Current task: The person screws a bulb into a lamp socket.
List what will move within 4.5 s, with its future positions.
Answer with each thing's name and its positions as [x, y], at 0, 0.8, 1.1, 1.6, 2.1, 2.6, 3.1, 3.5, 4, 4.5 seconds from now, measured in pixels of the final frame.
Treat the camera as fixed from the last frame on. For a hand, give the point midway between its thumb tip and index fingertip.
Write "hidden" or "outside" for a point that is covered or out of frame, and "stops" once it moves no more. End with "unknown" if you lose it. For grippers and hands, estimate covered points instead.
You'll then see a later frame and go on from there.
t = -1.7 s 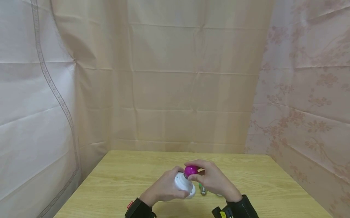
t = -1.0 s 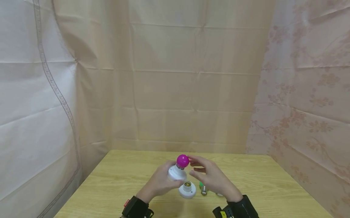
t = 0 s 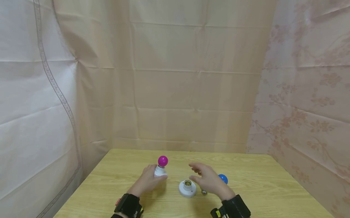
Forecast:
magenta light bulb: [163, 161] [159, 170] [157, 171] [154, 175] stops
white round lamp socket: [160, 173] [157, 181] [157, 182] [157, 183] [153, 183] stops
green light bulb: [202, 184] [202, 184] [202, 184] [200, 182] [201, 183] [201, 181] [203, 178] [206, 174] stops
left hand: [165, 172] [159, 180] [158, 181] [156, 183] [154, 185] [172, 184] [182, 184] [185, 187] [186, 191] [188, 190]
right hand: [190, 170] [197, 178] [197, 180] [201, 183] [201, 184] [200, 181] [199, 179] [201, 176] stops

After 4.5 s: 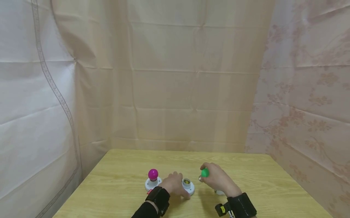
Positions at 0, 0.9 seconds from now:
white round lamp socket: [188, 187] [184, 176]
green light bulb: [205, 173] [202, 166]
left hand: [187, 189] [185, 176]
right hand: [200, 175] [196, 165]

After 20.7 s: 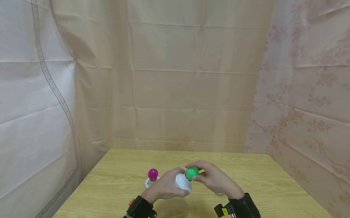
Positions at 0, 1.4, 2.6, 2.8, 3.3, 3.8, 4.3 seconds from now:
green light bulb: [192, 173] [192, 173] [192, 174] [192, 174] [193, 174] [188, 166] [187, 163]
left hand: [189, 183] [188, 182] [189, 183] [189, 184] [189, 186] [186, 176] [187, 174]

